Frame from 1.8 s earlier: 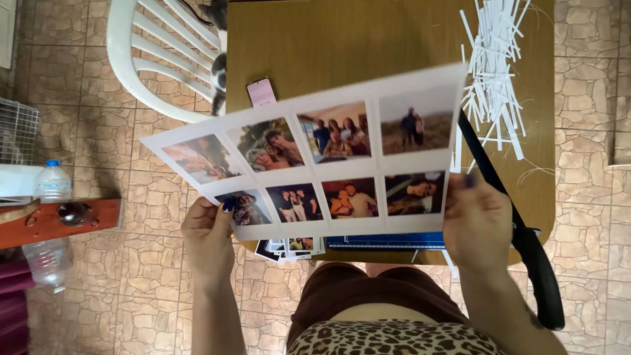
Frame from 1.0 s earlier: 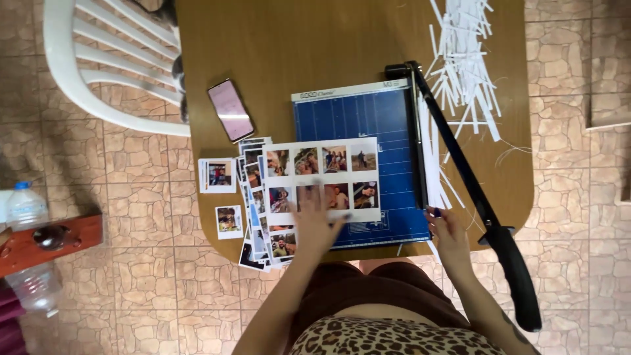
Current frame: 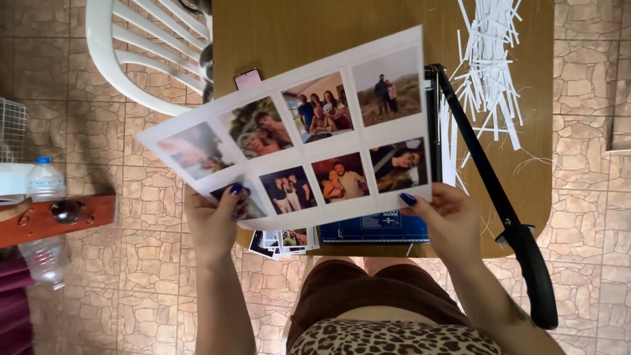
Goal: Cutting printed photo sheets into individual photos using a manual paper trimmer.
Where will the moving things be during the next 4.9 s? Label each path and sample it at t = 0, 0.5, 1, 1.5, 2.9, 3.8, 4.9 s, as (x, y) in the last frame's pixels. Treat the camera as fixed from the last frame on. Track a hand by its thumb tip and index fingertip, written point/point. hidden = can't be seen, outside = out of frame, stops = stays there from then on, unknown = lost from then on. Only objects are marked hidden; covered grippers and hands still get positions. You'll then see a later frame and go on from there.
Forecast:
printed sheet of eight photos: (304, 156) (300, 154) (363, 161) (376, 150) (376, 142) (381, 136) (380, 133)
left hand: (239, 182)/(214, 174) (230, 180)/(203, 168) (330, 175)/(309, 165) (342, 165)/(314, 135) (406, 177)/(408, 146) (356, 151)/(363, 119) (359, 145)/(363, 118)
right hand: (411, 200)/(415, 187) (415, 212)/(421, 192) (441, 211)/(447, 199) (444, 150)/(446, 139) (449, 327)/(481, 318) (438, 113)/(440, 113) (438, 113)/(438, 109)

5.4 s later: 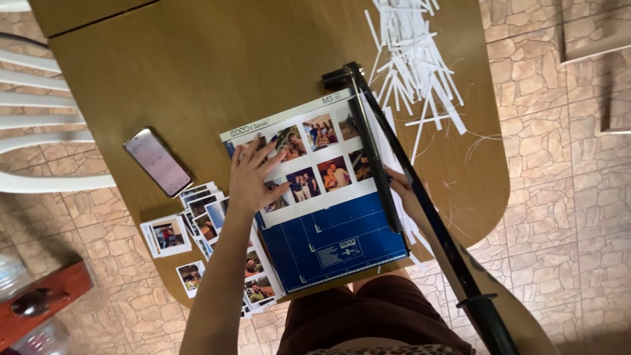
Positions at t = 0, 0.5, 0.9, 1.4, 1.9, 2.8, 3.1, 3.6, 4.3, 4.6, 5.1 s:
printed sheet of eight photos: (312, 158) (312, 159) (311, 161) (313, 158) (312, 159) (323, 202) (302, 204) (302, 203) (301, 205) (302, 204) (316, 196)
black paper trimmer blade arm: (435, 219) (435, 219) (427, 219) (393, 190) (400, 202) (435, 226) stops
left hand: (292, 185)/(287, 150) (292, 185)/(286, 151) (289, 184)/(285, 152) (290, 181)/(286, 151) (290, 183)/(286, 152) (300, 220)/(303, 190) (283, 224)/(281, 194) (282, 223)/(280, 195) (342, 247)/(289, 234) (333, 235)/(282, 229) (326, 208)/(311, 180)
right hand: (387, 181)/(384, 167) (413, 198)/(404, 181) (473, 334)/(474, 327) (420, 288)/(424, 293) (430, 305)/(431, 303) (411, 99)/(398, 98) (430, 126)/(420, 124) (434, 129)/(420, 126) (416, 156)/(406, 146) (418, 147)/(408, 145) (436, 151)/(426, 148)

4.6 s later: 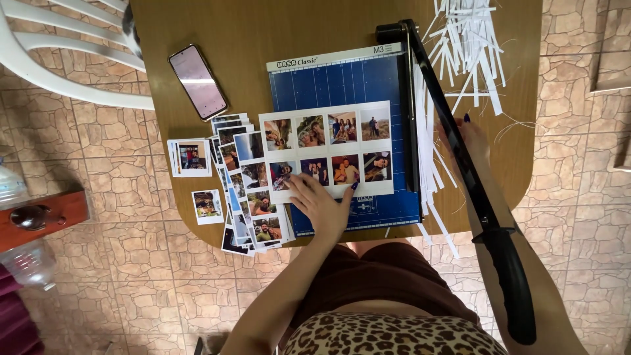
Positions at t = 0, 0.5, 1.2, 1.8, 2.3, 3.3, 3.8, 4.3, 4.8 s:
printed sheet of eight photos: (328, 152) (344, 146) (355, 117) (350, 120) (351, 117) stops
left hand: (352, 188)/(304, 172) (351, 160)/(343, 129) (333, 127)/(330, 91) (325, 122)/(324, 92) (327, 124)/(324, 90) (328, 122)/(325, 90) (323, 123)/(322, 89) stops
right hand: (454, 117)/(443, 115) (469, 126)/(458, 123) (426, 91)/(425, 86) (417, 85)/(421, 85) (414, 78)/(422, 82) (414, 79)/(418, 83) (489, 154)/(482, 148) (511, 280)/(508, 272) (505, 280)/(512, 271)

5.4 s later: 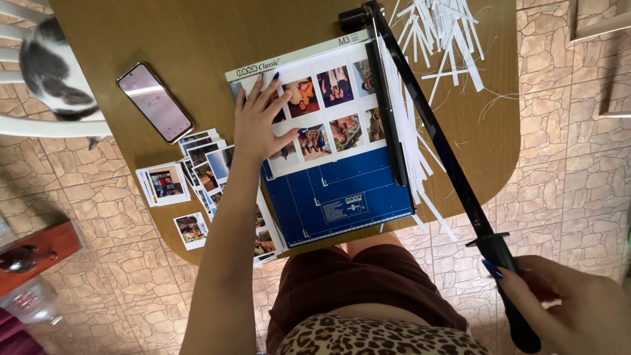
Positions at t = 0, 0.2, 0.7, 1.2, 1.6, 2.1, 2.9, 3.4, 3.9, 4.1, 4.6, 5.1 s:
printed sheet of eight photos: (325, 114) (326, 114) (327, 114) (327, 114) (327, 114) (327, 114) (327, 113) (326, 115) (306, 152) (304, 154) (318, 164) (349, 147)
black paper trimmer blade arm: (454, 173) (452, 172) (440, 173) (421, 165) (417, 162) (410, 157) (413, 157) (456, 169) (451, 168) (448, 170) (449, 171) (454, 173)
left hand: (298, 128)/(291, 93) (299, 127)/(292, 92) (300, 127)/(293, 92) (300, 127)/(293, 91) (300, 127)/(292, 91) (299, 127)/(293, 92) (299, 128)/(292, 91) (299, 129)/(293, 92) (283, 165)/(277, 131) (281, 167)/(275, 132) (293, 177)/(322, 146) (332, 135)/(361, 119)
right hand: (504, 276)/(505, 276) (505, 278)/(501, 283) (479, 277)/(479, 283) (450, 261)/(450, 268) (441, 253)/(437, 264) (430, 244)/(428, 259) (433, 249)/(431, 251) (514, 284)/(522, 238) (512, 273)/(512, 235) (509, 274)/(510, 235) (508, 274)/(505, 237) (515, 259)/(510, 228)

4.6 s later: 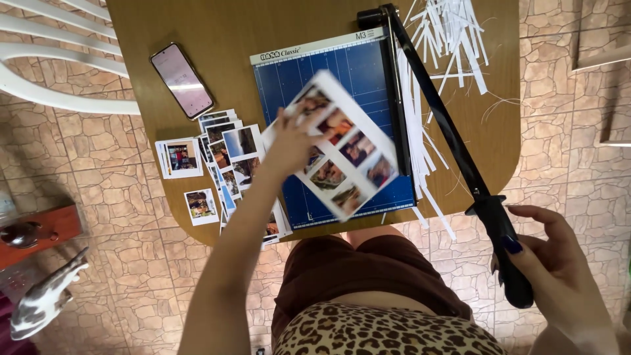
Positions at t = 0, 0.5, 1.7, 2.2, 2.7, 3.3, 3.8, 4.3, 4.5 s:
printed sheet of eight photos: (332, 146) (363, 134) (363, 115) (364, 113) (365, 114) stops
left hand: (307, 157)/(338, 128) (347, 122)/(376, 107) (346, 118)/(342, 78) stops
right hand: (513, 245)/(510, 212) (519, 240)/(515, 208) (415, 66)/(409, 60) (414, 63)/(408, 59) (411, 67)/(408, 64) (417, 150)/(414, 151) stops

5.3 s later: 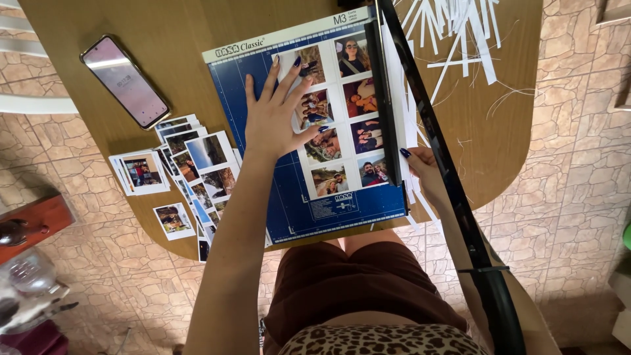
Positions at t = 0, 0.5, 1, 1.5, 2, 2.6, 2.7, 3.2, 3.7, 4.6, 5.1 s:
printed sheet of eight photos: (348, 120) (348, 120) (348, 120) (348, 120) (348, 120) (348, 120) (348, 120) (348, 120) (348, 120) (343, 124) (328, 116)
left hand: (323, 128)/(312, 78) (322, 127)/(312, 78) (322, 127)/(312, 78) (321, 127)/(311, 77) (322, 126)/(312, 78) (322, 126)/(312, 78) (322, 126)/(311, 78) (322, 127)/(312, 78) (322, 127)/(311, 77) (321, 138)/(309, 84) (319, 120)/(296, 75)

